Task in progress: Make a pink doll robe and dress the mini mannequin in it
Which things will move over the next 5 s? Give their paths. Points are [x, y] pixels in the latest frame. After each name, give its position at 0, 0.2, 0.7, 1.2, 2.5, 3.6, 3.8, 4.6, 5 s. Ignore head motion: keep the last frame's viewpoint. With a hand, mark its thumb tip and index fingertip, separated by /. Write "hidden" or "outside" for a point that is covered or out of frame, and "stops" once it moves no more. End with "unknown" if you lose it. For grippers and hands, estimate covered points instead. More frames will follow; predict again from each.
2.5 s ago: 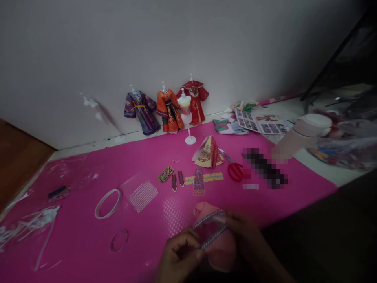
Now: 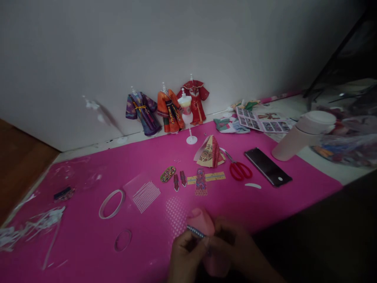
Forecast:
pink doll robe with blue trim and yellow cuffs: [203, 230] [203, 230] [206, 230] [208, 236] [211, 239] [208, 229] [208, 229] [206, 228] [210, 233]
left hand: [209, 239]/[208, 244] [210, 241]/[209, 237] [208, 235]/[209, 236] [202, 232]/[206, 235] [191, 224]/[201, 229] [213, 245]/[211, 251] [215, 247]/[213, 252] [216, 248]/[213, 255] [214, 252]/[209, 260]
right hand: [206, 240]/[215, 246] [208, 239]/[214, 246] [209, 243]/[213, 246] [210, 242]/[219, 249] [219, 233]/[228, 240] [213, 233]/[217, 241] [213, 237]/[220, 243] [212, 240]/[220, 244] [218, 235]/[225, 241]

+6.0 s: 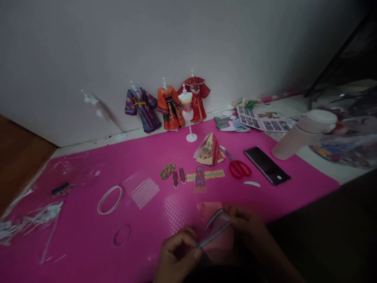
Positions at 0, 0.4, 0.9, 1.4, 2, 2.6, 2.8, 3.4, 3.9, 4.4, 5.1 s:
pink doll robe with blue trim and yellow cuffs: [216, 228] [216, 227] [211, 238] [216, 243] [200, 237] [185, 231] [186, 231] [187, 224] [189, 220] stops
left hand: [202, 249]/[197, 258] [200, 249]/[199, 258] [198, 224]/[204, 215] [210, 224]/[210, 232] [186, 232]/[190, 235] [174, 220]/[176, 225] [170, 225]/[174, 219] [181, 248]/[191, 236] [191, 251]/[198, 234] [181, 251]/[187, 234] [161, 252]/[159, 252]
right hand: [227, 218]/[234, 228] [226, 218]/[234, 228] [220, 236]/[228, 240] [221, 232]/[224, 239] [213, 224]/[207, 233] [199, 216]/[192, 207] [205, 213]/[196, 204] [218, 223]/[209, 221] [222, 218]/[212, 213] [198, 252]/[184, 245] [195, 256]/[179, 251]

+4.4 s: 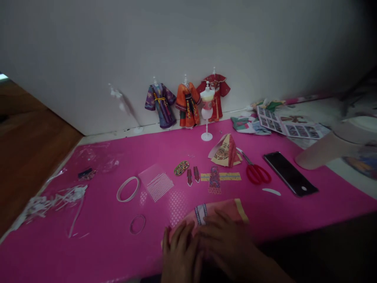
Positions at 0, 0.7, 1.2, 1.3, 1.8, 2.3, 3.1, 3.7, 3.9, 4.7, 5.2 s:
pink doll robe with blue trim and yellow cuffs: [201, 216] [202, 218] [201, 219] [200, 218] [184, 223] [190, 222] [189, 229] stops
left hand: [193, 247]/[200, 232] [174, 245]/[172, 244] [158, 249]/[156, 243] [163, 247]/[159, 245] [163, 230]/[162, 238] [176, 227]/[165, 210] [186, 233]/[177, 211] [186, 230]/[178, 211] [185, 228]/[178, 211] [185, 229]/[177, 212] [181, 228]/[176, 212]
right hand: [211, 252]/[197, 243] [209, 255]/[193, 248] [209, 251]/[195, 246] [205, 246]/[193, 243] [187, 243]/[178, 228] [193, 224]/[186, 219] [195, 231]/[189, 228] [195, 231]/[191, 231] [194, 230]/[191, 230] [195, 227]/[193, 234] [196, 229]/[190, 234]

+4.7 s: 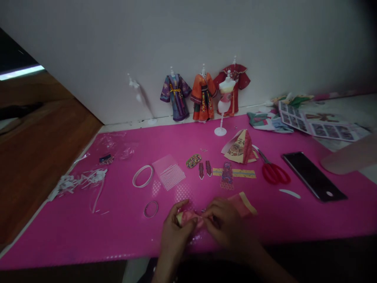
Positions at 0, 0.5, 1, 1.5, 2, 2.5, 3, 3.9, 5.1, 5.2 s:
pink doll robe with blue trim and yellow cuffs: [199, 219] [198, 218] [197, 220] [195, 220] [197, 217] [197, 213] [199, 210] [198, 214] stops
left hand: [197, 217]/[188, 202] [192, 216]/[187, 201] [196, 218]/[188, 202] [196, 224]/[185, 204] [199, 222]/[189, 200] [193, 207]/[188, 195] [196, 206]/[192, 193] [192, 208]/[189, 197] stops

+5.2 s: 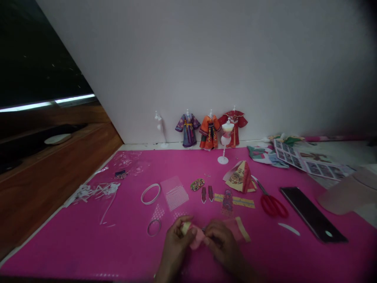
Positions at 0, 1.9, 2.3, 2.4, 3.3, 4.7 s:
pink doll robe with blue trim and yellow cuffs: [200, 237] [208, 241] [208, 242] [208, 244] [196, 233] [217, 236]
right hand: [204, 237]/[207, 247] [231, 225]/[227, 230] [226, 227]/[222, 229] [226, 228]/[222, 230] [245, 230]/[247, 239] [255, 231]/[252, 223]

